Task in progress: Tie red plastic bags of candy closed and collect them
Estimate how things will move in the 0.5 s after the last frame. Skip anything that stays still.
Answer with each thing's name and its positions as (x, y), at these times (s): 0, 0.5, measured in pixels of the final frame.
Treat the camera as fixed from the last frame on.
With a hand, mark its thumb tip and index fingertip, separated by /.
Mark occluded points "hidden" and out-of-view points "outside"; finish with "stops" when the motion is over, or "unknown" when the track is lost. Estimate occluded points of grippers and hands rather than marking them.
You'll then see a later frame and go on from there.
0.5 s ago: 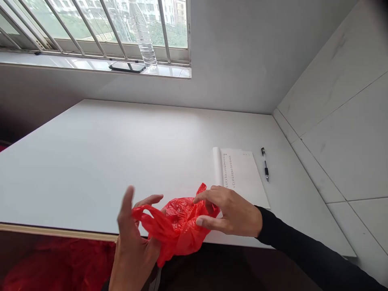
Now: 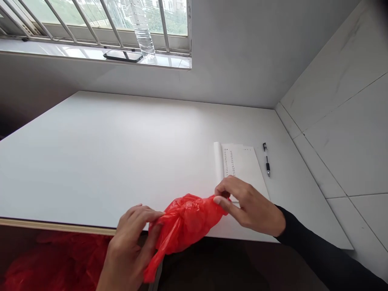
left hand: (160, 224)/(165, 220) (156, 209)/(157, 200)

